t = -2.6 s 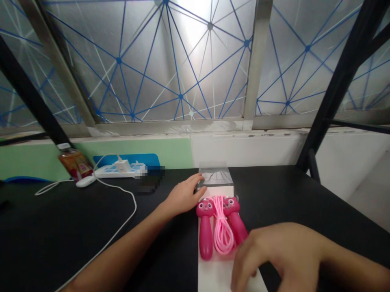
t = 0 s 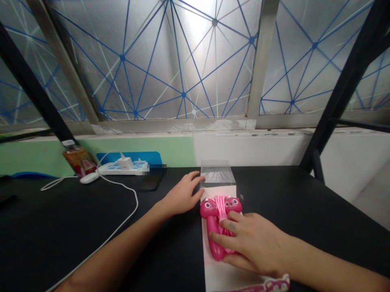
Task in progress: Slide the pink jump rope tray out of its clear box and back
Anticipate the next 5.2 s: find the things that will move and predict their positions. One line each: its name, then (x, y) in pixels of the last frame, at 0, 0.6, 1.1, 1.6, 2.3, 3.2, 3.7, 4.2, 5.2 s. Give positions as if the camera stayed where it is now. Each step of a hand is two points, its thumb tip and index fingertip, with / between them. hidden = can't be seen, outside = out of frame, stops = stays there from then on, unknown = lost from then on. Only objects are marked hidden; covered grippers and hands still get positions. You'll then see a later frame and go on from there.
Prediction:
pink jump rope: (221, 219) (222, 213) (221, 200) (222, 190) (219, 190) (218, 186) stops
pink and white cardboard tray: (227, 261) (227, 251) (219, 232) (221, 216) (221, 208) (219, 205) stops
clear plastic box: (218, 174) (219, 180) (222, 184) (222, 185) (219, 188) (219, 190) stops
left hand: (204, 190)/(207, 178) (202, 195)/(206, 193) (204, 203)/(211, 200) (205, 203)/(213, 197) (210, 222)/(211, 196) (204, 207)/(208, 201) (205, 206)/(209, 200) (207, 207)/(209, 202) (206, 208)/(211, 203)
right hand: (225, 260)/(212, 239) (224, 249)/(215, 227) (221, 254)/(213, 233) (228, 260)/(219, 241) (236, 210)/(231, 191) (242, 208)/(235, 201) (238, 219)/(234, 216) (239, 209)/(236, 211) (236, 208)/(225, 200)

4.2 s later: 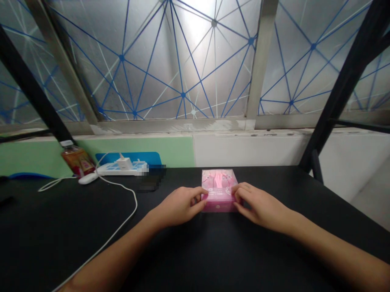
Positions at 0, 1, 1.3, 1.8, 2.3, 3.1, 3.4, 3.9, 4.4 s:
pink jump rope: (219, 182) (219, 182) (219, 182) (219, 182) (220, 183) (222, 191) (221, 185) (228, 213) (223, 217)
pink and white cardboard tray: (219, 203) (219, 203) (219, 203) (218, 203) (220, 205) (221, 214) (222, 209) (229, 247) (224, 250)
clear plastic box: (219, 190) (218, 188) (218, 188) (218, 188) (220, 188) (223, 184) (221, 178) (219, 170) (218, 173)
left hand: (207, 202)/(209, 198) (207, 203)/(211, 199) (206, 204)/(212, 199) (202, 204)/(211, 197) (207, 205)/(214, 196) (209, 201)/(214, 194) (206, 190)/(209, 184) (207, 177)/(208, 173) (205, 179)/(207, 173)
right hand: (239, 205)/(237, 206) (236, 203)/(225, 196) (236, 204)/(226, 196) (239, 207)/(225, 196) (236, 206)/(230, 198) (237, 245)/(224, 234) (237, 240)/(230, 243) outside (256, 283)/(241, 281)

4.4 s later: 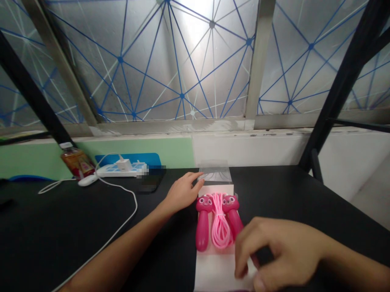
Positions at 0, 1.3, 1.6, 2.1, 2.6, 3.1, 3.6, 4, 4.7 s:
pink jump rope: (219, 220) (220, 219) (220, 219) (219, 216) (223, 215) (220, 221) (221, 204) (221, 196) (220, 187)
pink and white cardboard tray: (221, 254) (221, 251) (221, 251) (221, 251) (224, 255) (221, 266) (223, 240) (218, 232) (218, 213)
clear plastic box: (215, 174) (214, 173) (214, 173) (214, 173) (214, 173) (214, 174) (219, 179) (220, 180) (220, 182)
left hand: (203, 181)/(205, 175) (204, 210)/(205, 201) (205, 210)/(206, 200) (207, 205)/(209, 195) (206, 191)/(210, 181) (202, 192)/(204, 186) (202, 196)/(210, 191) stops
right hand: (253, 287)/(238, 285) (233, 206)/(226, 200) (231, 210)/(225, 199) (217, 257)/(208, 219) (223, 253)/(211, 228) (224, 271)/(212, 242) (219, 235)/(211, 212) (219, 247)/(210, 221) (233, 265)/(214, 236)

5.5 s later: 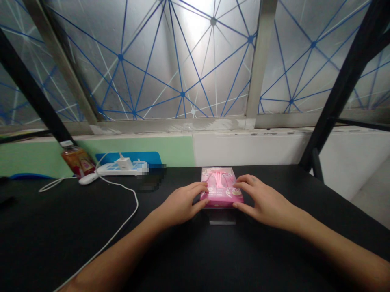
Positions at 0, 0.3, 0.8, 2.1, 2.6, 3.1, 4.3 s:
right hand: (237, 204)/(232, 189) (241, 203)/(234, 196) (241, 202)/(234, 195) (238, 201)/(232, 193) (239, 201)/(234, 200) (237, 202)/(235, 203) (240, 202)/(231, 197)

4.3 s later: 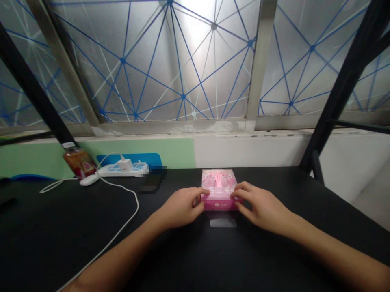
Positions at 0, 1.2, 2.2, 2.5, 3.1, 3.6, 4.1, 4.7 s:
pink jump rope: (219, 182) (225, 189) (228, 230) (230, 226) (227, 224) (227, 225) (227, 222) (227, 213)
pink and white cardboard tray: (219, 202) (224, 213) (231, 259) (231, 259) (231, 259) (231, 259) (231, 259) (229, 252)
clear plastic box: (219, 188) (224, 183) (218, 176) stops
left hand: (203, 204)/(210, 195) (213, 197)/(214, 192) (207, 187)/(207, 180) (215, 216)/(215, 205) (209, 215)/(212, 203) (211, 215)/(211, 202) (212, 213)/(212, 201) (216, 207)/(216, 196)
right hand: (239, 204)/(232, 199) (243, 244)/(225, 244) (243, 210)/(240, 213) (240, 212)/(236, 204) (237, 214)/(233, 205) (234, 212)/(231, 204) (228, 225)/(224, 209) (227, 248)/(214, 226)

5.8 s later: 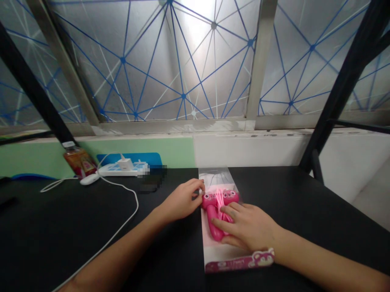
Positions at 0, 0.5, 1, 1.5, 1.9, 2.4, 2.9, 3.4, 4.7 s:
pink jump rope: (221, 208) (220, 198) (220, 187) (217, 190) (215, 184) stops
pink and white cardboard tray: (225, 246) (217, 234) (219, 213) (220, 211) (217, 203) stops
clear plastic box: (218, 179) (219, 181) (219, 183) (217, 186) (216, 187) (215, 190) (216, 189) (215, 189) (217, 192)
left hand: (202, 196)/(206, 196) (202, 198)/(209, 194) (205, 198)/(211, 195) (204, 198)/(208, 199) (204, 204)/(208, 198) (199, 206)/(204, 200) (203, 200)/(205, 200) (203, 201)/(205, 200) (205, 206)/(209, 204)
right hand: (221, 240)/(213, 220) (222, 263)/(212, 239) (221, 251)/(214, 235) (234, 217)/(226, 194) (232, 206)/(228, 190) (237, 209)/(228, 200) (233, 208)/(229, 209) (231, 219)/(225, 211) (233, 205)/(226, 203)

